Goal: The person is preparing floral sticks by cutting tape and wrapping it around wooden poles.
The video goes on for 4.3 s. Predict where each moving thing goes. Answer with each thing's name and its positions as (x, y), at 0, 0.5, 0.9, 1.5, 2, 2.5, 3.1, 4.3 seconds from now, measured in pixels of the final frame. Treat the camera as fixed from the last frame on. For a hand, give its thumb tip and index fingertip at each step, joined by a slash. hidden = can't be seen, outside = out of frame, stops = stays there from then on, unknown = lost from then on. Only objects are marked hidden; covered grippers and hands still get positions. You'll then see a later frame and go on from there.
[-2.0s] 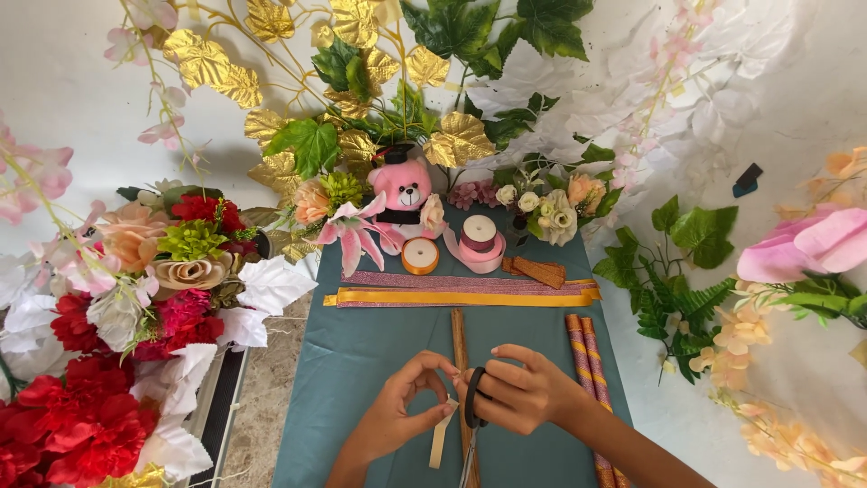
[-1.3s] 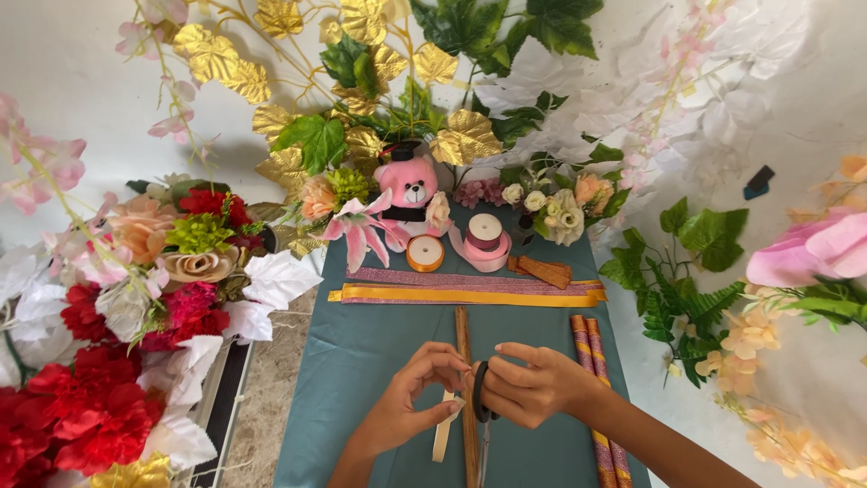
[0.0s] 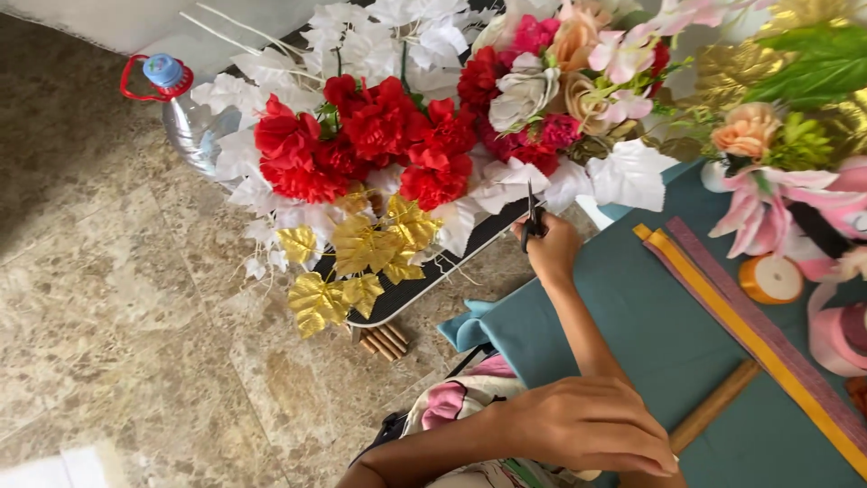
black-handled scissors: (532, 221) (525, 219) (592, 245) (821, 483) (812, 469) (827, 461) (829, 449) outside
thin roll of cream tape: hidden hidden hidden (722, 416) (714, 430) (724, 422) (714, 415) (699, 421)
left hand: (657, 473)/(667, 456) (648, 479)/(659, 461) (667, 469)/(688, 454) (749, 431)/(763, 416) (750, 431)/(762, 413) (746, 440)/(768, 433) (746, 436)/(768, 434) (741, 434)/(769, 416)
right hand: (513, 226)/(522, 222) (504, 225)/(520, 224) (563, 245)/(583, 250) (757, 443)/(767, 442) (764, 435)/(769, 438) (764, 429)/(765, 435) (766, 427)/(761, 432) outside

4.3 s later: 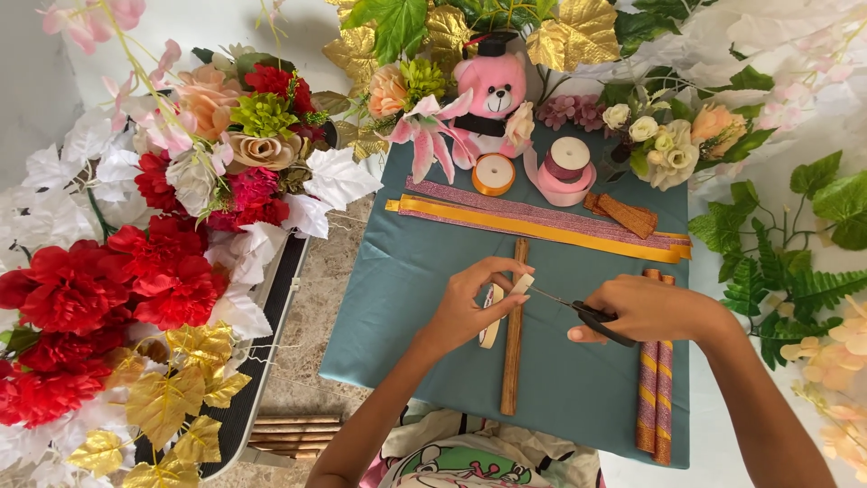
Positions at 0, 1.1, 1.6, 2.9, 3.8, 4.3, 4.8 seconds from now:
black-handled scissors: (585, 314) (586, 312) (595, 307) (590, 305) (595, 296) (576, 297) (578, 284)
thin roll of cream tape: (493, 316) (494, 317) (499, 317) (507, 318) (507, 318) (504, 312) (511, 322)
left hand: (521, 301)/(523, 274) (528, 301)/(533, 279) (533, 300)/(525, 270) (534, 294)/(541, 272) (528, 309)/(531, 255) (530, 308)/(524, 278) (531, 309)/(522, 284)
right hand: (569, 335)/(631, 334) (567, 330)/(624, 341) (578, 327)/(639, 328) (567, 327)/(632, 330) (578, 309)/(594, 297) (536, 300)/(543, 300) (537, 298)/(542, 299)

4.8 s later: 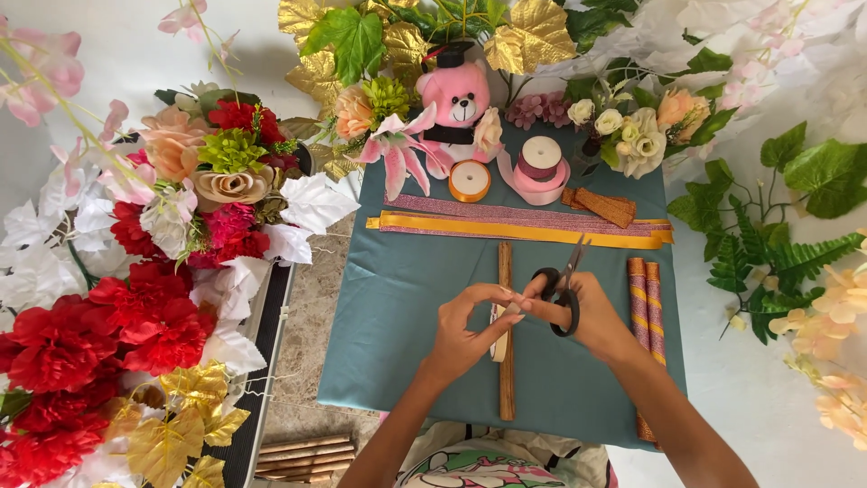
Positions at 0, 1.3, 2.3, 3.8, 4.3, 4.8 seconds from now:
black-handled scissors: (562, 287) (571, 283) (575, 309) stops
thin roll of cream tape: (499, 333) (506, 328) (503, 325) (487, 325) (490, 326) (480, 329)
left hand: (517, 318)/(506, 294) (518, 312)/(510, 292) (517, 308)/(508, 290) (485, 330)/(475, 295) (480, 327)/(461, 287) (469, 330)/(445, 280)
right hand: (524, 306)/(528, 306) (532, 297)/(536, 301) (565, 343)/(623, 319) (567, 322)/(588, 295) (523, 326)/(519, 298) (478, 332)/(483, 321)

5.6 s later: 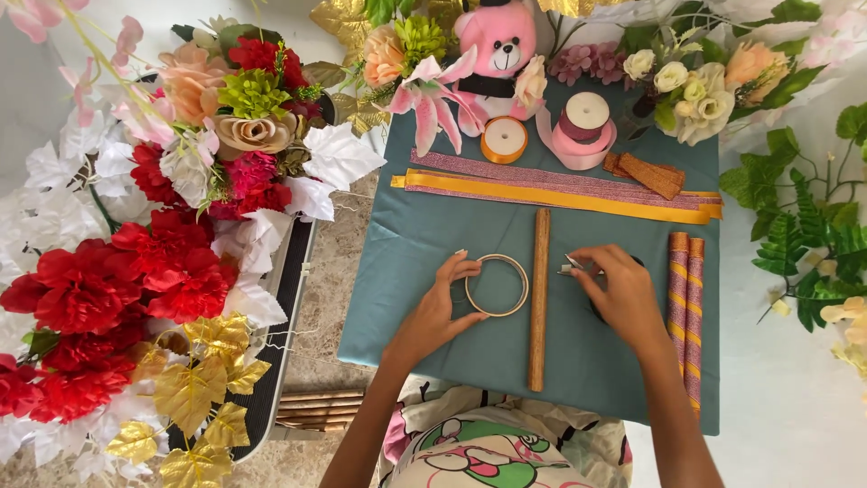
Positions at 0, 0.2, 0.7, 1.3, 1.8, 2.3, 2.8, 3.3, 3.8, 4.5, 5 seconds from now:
thin roll of cream tape: (496, 285) (497, 286) (457, 297) stops
left hand: (486, 320)/(462, 250) (485, 313)/(460, 254) (400, 325)/(365, 281) (299, 320)/(245, 297) (298, 330)/(252, 311) (233, 343)/(266, 303) (226, 327)/(289, 300) (230, 329)/(291, 300) (188, 410)/(237, 368) (292, 479)/(356, 442) unknown
right hand: (572, 273)/(574, 254) (569, 276)/(569, 267) (582, 271)/(583, 266) (305, 270)/(299, 264) (307, 271)/(298, 266) (301, 279)/(283, 269) (293, 297)/(285, 285) (289, 300)/(291, 290) (315, 257)/(321, 251) stops

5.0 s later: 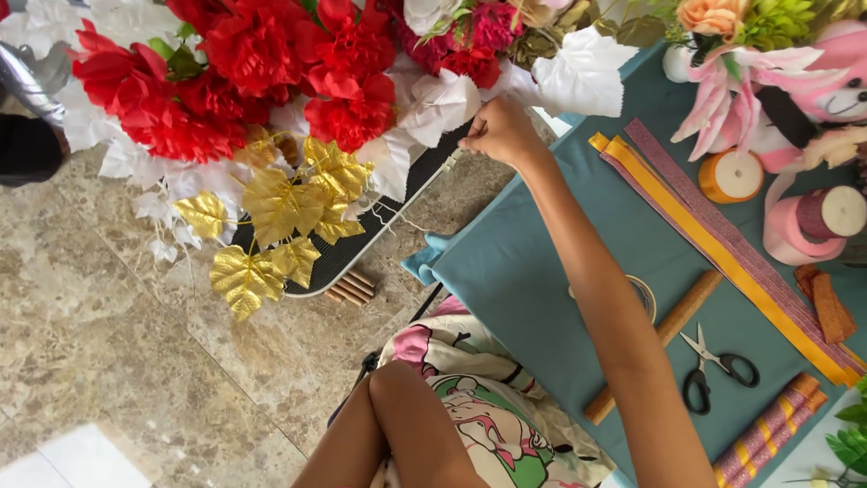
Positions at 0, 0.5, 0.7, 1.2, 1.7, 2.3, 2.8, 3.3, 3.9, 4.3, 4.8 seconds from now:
black-handled scissors: (710, 365) (710, 365) (710, 365) (711, 351) (694, 349) (615, 366) (661, 355) (727, 364) (716, 365) (708, 368) (718, 377)
thin roll of cream tape: (625, 305) (625, 305) (625, 305) (625, 305) (625, 305) (651, 298) (694, 317) (689, 344) (686, 347) (711, 339) (701, 356)
right hand: (462, 145)/(472, 144) (527, 171)/(548, 178) (671, 284)/(686, 288) (689, 367)/(730, 351) (680, 365)/(697, 362) (596, 363)/(607, 376) (640, 378)/(666, 353) (711, 396)/(740, 353) (705, 396)/(726, 355) (697, 398)/(716, 366) (704, 402)/(729, 377)

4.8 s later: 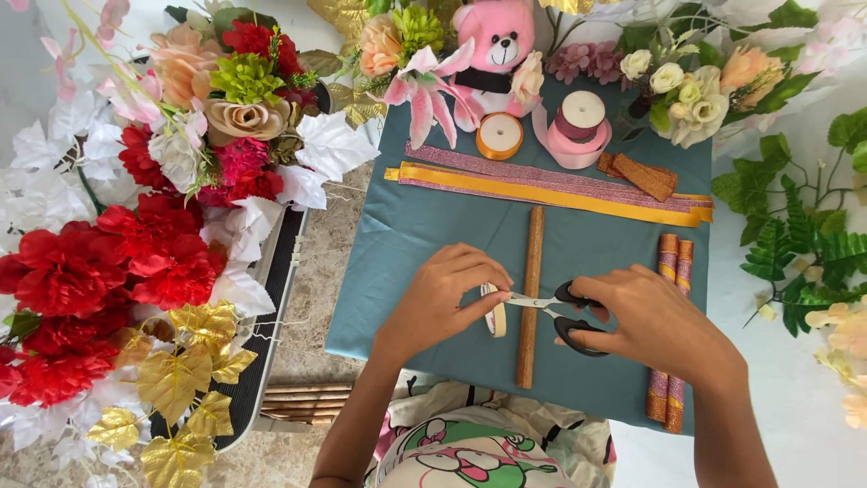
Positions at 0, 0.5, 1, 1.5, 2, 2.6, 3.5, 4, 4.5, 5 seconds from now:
black-handled scissors: (555, 310) (558, 306) (561, 310) (565, 305) (578, 290) (565, 322) (567, 313) (561, 290) (562, 296) (587, 277)
left hand: (506, 298)/(502, 291) (508, 302)/(503, 294) (508, 298)/(501, 293) (484, 306)/(492, 299) (492, 306)/(503, 300) (497, 313)/(505, 304) (499, 313)/(510, 302) (493, 308)/(505, 295) stops
right hand: (569, 335)/(577, 302) (576, 337)/(580, 297) (574, 332)/(589, 313) (572, 327)/(585, 308) (585, 313)/(598, 304) (560, 349)/(600, 336) (573, 336)/(594, 334) (576, 313)/(583, 283) (574, 317)/(584, 289) (589, 310)/(598, 279)

